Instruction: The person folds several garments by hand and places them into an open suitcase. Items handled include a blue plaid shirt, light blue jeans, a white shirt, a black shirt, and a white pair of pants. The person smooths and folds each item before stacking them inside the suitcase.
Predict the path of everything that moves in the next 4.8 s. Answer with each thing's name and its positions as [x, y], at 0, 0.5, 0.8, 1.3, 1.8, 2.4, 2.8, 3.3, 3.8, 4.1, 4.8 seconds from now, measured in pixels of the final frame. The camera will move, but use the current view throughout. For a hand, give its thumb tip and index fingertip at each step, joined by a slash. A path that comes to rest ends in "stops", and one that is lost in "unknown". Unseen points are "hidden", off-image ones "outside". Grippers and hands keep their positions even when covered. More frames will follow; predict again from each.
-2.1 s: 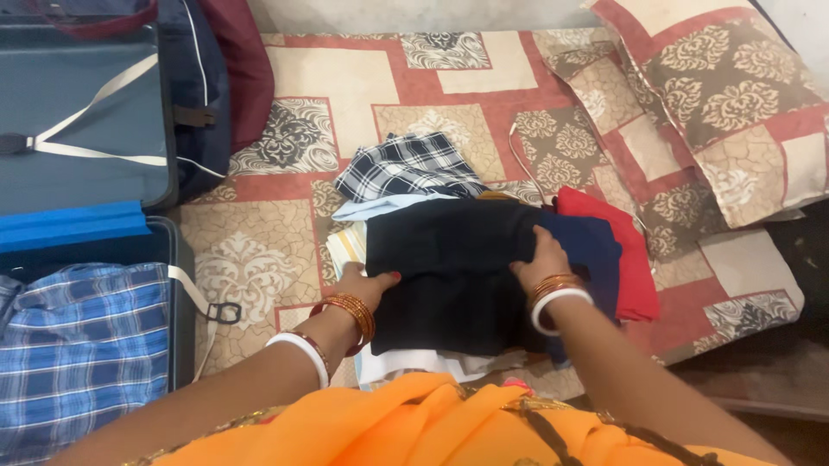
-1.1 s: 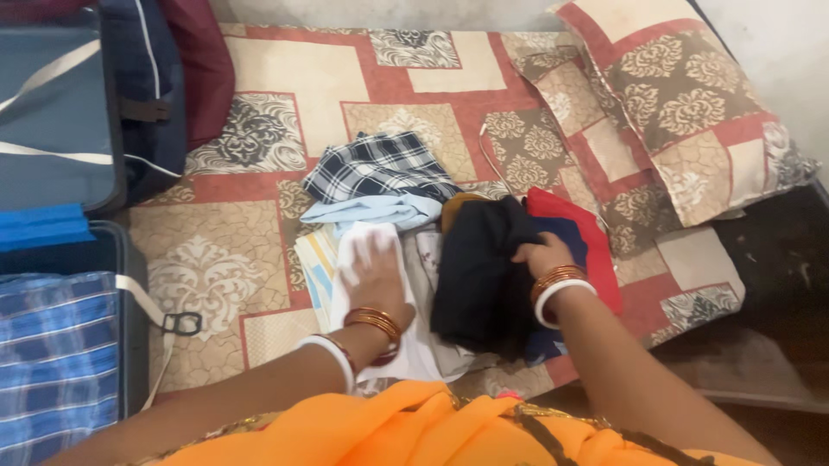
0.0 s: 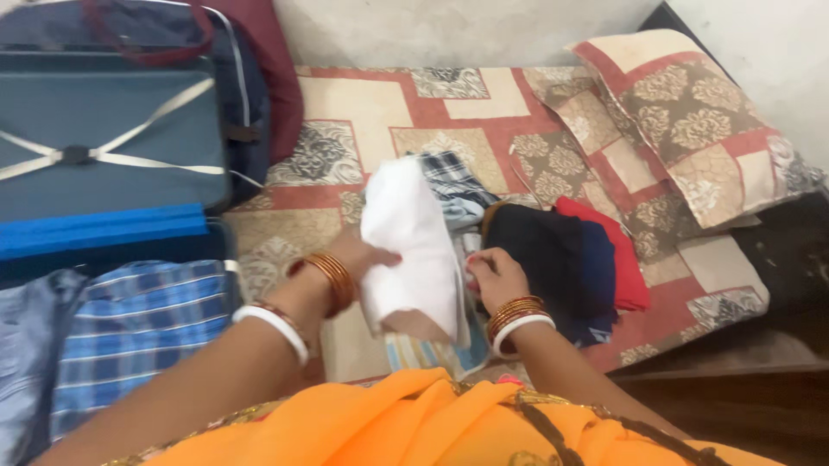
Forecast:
white pants: [409, 252] [361, 270] [282, 276] [174, 299] [186, 305] [339, 250] [441, 234] [517, 237] [459, 262] [415, 257] [389, 287]
left hand: [398, 261]/[388, 250] [260, 280]/[323, 258] [201, 290]/[262, 247] [213, 322]/[202, 264] [162, 337]/[219, 280] [222, 263]/[221, 228] [338, 278]/[334, 290] [314, 267]/[324, 292] [246, 220]/[255, 223] [146, 263]/[146, 256] [140, 262]/[143, 262]
right hand: [469, 261]/[468, 260] [400, 203]/[346, 207] [343, 206]/[282, 202] [278, 228]/[226, 215] [205, 256]/[206, 245] [409, 169]/[426, 143] [477, 148]/[488, 116] [679, 159]/[689, 133] [639, 191]/[644, 175] [600, 206]/[618, 191] [485, 271]/[499, 237]

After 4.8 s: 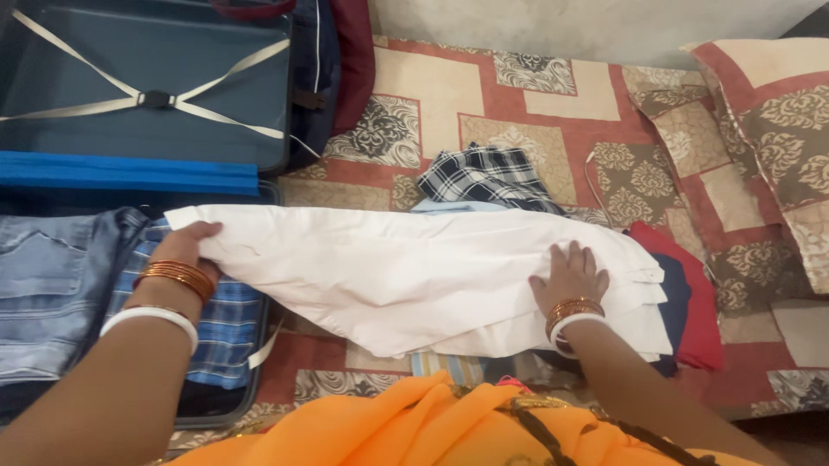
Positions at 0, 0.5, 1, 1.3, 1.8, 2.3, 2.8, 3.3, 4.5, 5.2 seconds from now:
white pants: [434, 278] [469, 268] [498, 270] [503, 246] [531, 261] [514, 267] [498, 269] [509, 264] [510, 300] [492, 286]
left hand: [219, 217]/[221, 216] [274, 203]/[274, 198] [317, 176]/[330, 181] [358, 206]/[360, 216] [441, 230]/[424, 231] [454, 238]/[445, 253] [448, 236]/[448, 222] [521, 254]/[500, 221] [466, 248]/[473, 269] [449, 190]/[462, 208]
right hand: [533, 279]/[555, 246] [314, 285]/[346, 229] [362, 214]/[364, 207] [473, 198]/[472, 197] [640, 220]/[631, 208] [582, 222]/[612, 197] [487, 246]/[511, 217] [532, 229]/[510, 228] [550, 240]/[559, 242] [532, 257]/[518, 261]

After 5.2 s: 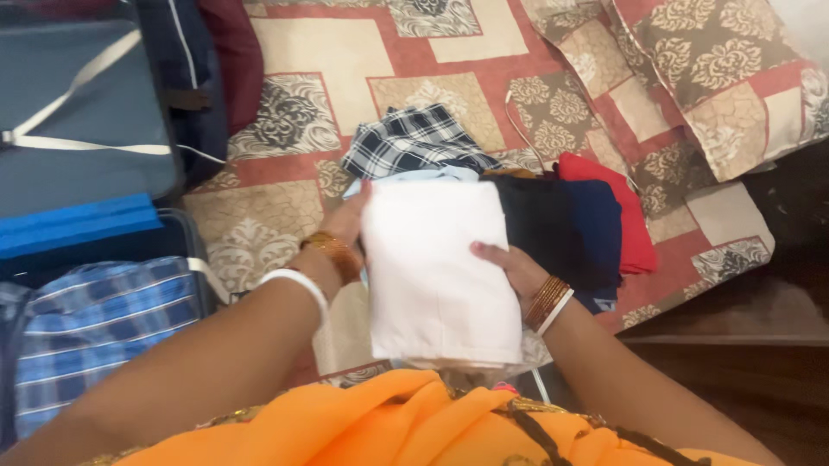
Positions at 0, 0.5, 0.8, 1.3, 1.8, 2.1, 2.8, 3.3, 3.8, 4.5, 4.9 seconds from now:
black garment: [534, 227] [534, 227] [534, 227] [534, 227] [534, 227] [534, 227] [534, 227] [510, 234] [513, 224] [327, 313] [330, 375]
white pants: [438, 272] [284, 313] [122, 370] [138, 361] [138, 356] [146, 347] [141, 346] [119, 316] stops
left hand: [370, 183]/[389, 198] [192, 429]/[225, 318] outside/[42, 408] [105, 454]/[62, 383] [107, 445]/[118, 311] [96, 449]/[129, 306] [139, 397]/[126, 298] [356, 258]/[346, 214] [489, 242]/[466, 220] [300, 316]/[280, 300] [383, 277]/[372, 251]
right hand: [473, 244]/[459, 246] [337, 275]/[319, 267] [180, 360]/[175, 319] [179, 362]/[169, 293] [187, 407]/[142, 302] [198, 398]/[143, 298] [211, 379]/[198, 335] [487, 263]/[504, 251] [514, 255]/[547, 226] [477, 257]/[480, 242] [477, 277]/[488, 240]

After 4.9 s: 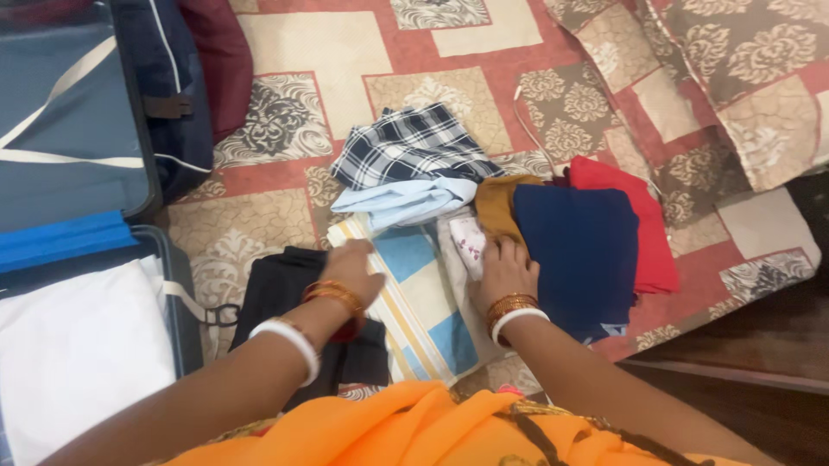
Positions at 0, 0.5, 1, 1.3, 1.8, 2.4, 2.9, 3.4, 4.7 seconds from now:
beige pants: [459, 285] [484, 275] [451, 268] [330, 279] outside outside outside [165, 412] outside
left hand: [382, 277]/[371, 250] [492, 262]/[484, 271] [459, 245]/[461, 243] [296, 216]/[347, 208] [199, 318]/[246, 276] [37, 364]/[101, 323] outside/[15, 339] [83, 407]/[58, 384] outside
right hand: [477, 280]/[489, 242] [507, 260]/[519, 251] [486, 249]/[510, 239] [443, 224]/[407, 225] [286, 283]/[293, 245] [113, 446]/[151, 305] [374, 324]/[371, 294] [352, 378]/[387, 355] [257, 323]/[260, 318]

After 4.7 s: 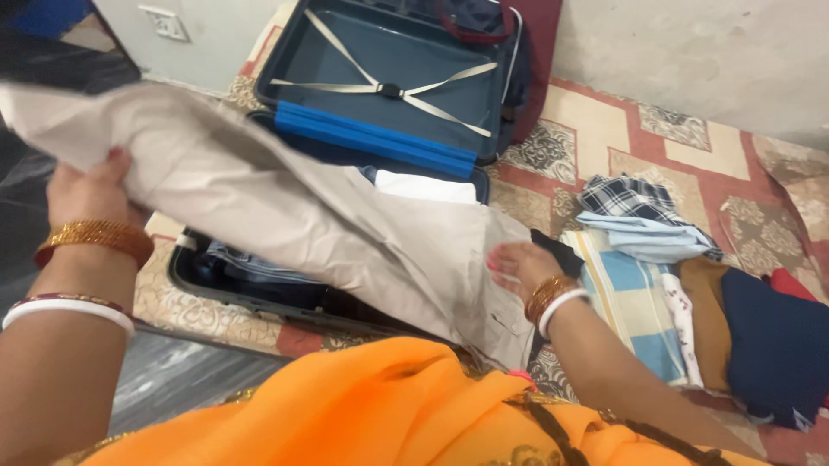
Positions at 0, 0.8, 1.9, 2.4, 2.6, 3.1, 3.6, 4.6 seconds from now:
beige pants: [317, 227] [346, 257] [340, 263] [340, 256] [339, 254] [333, 256] [353, 260] [340, 258]
left hand: [127, 150]/[112, 129] [203, 213]/[201, 223] [118, 213]/[108, 187] [166, 224]/[129, 210] [168, 228]/[126, 216] [217, 220]/[208, 198] [297, 196]/[318, 191] [293, 244]/[270, 202]
right hand: [503, 248]/[500, 248] [489, 292]/[492, 274] [501, 310]/[498, 306] [493, 321]/[490, 314] [518, 290]/[515, 279] [484, 325]/[477, 327] [490, 316]/[485, 312] [504, 321]/[517, 310]

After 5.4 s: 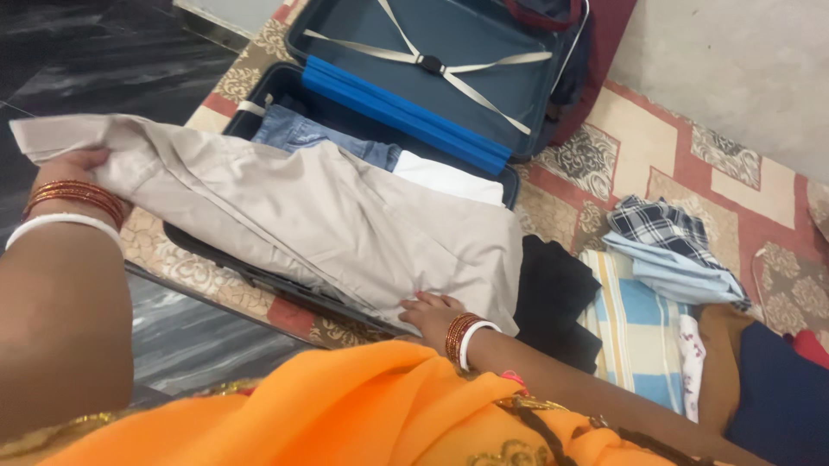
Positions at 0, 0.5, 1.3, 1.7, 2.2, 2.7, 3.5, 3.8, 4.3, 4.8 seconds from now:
beige pants: [317, 220] [333, 225] [459, 258] [455, 266] [443, 263] [426, 236] [493, 282] [485, 283] [486, 228] [453, 244]
left hand: [106, 168]/[111, 172] [117, 138]/[132, 112] [476, 309]/[488, 255] [403, 258]/[366, 232] [399, 228]/[394, 209] [363, 192]/[365, 165] [480, 278]/[476, 261] [450, 250]/[433, 269] [468, 199]/[458, 198] [421, 257]/[394, 206]
right hand: [404, 342]/[400, 316] [396, 293]/[401, 292] [550, 291]/[540, 249] [530, 338]/[544, 305] [529, 314]/[531, 301] [493, 310]/[496, 263] [529, 299]/[532, 281] [532, 289]/[537, 285] [534, 252]/[535, 241] [503, 289]/[518, 248]

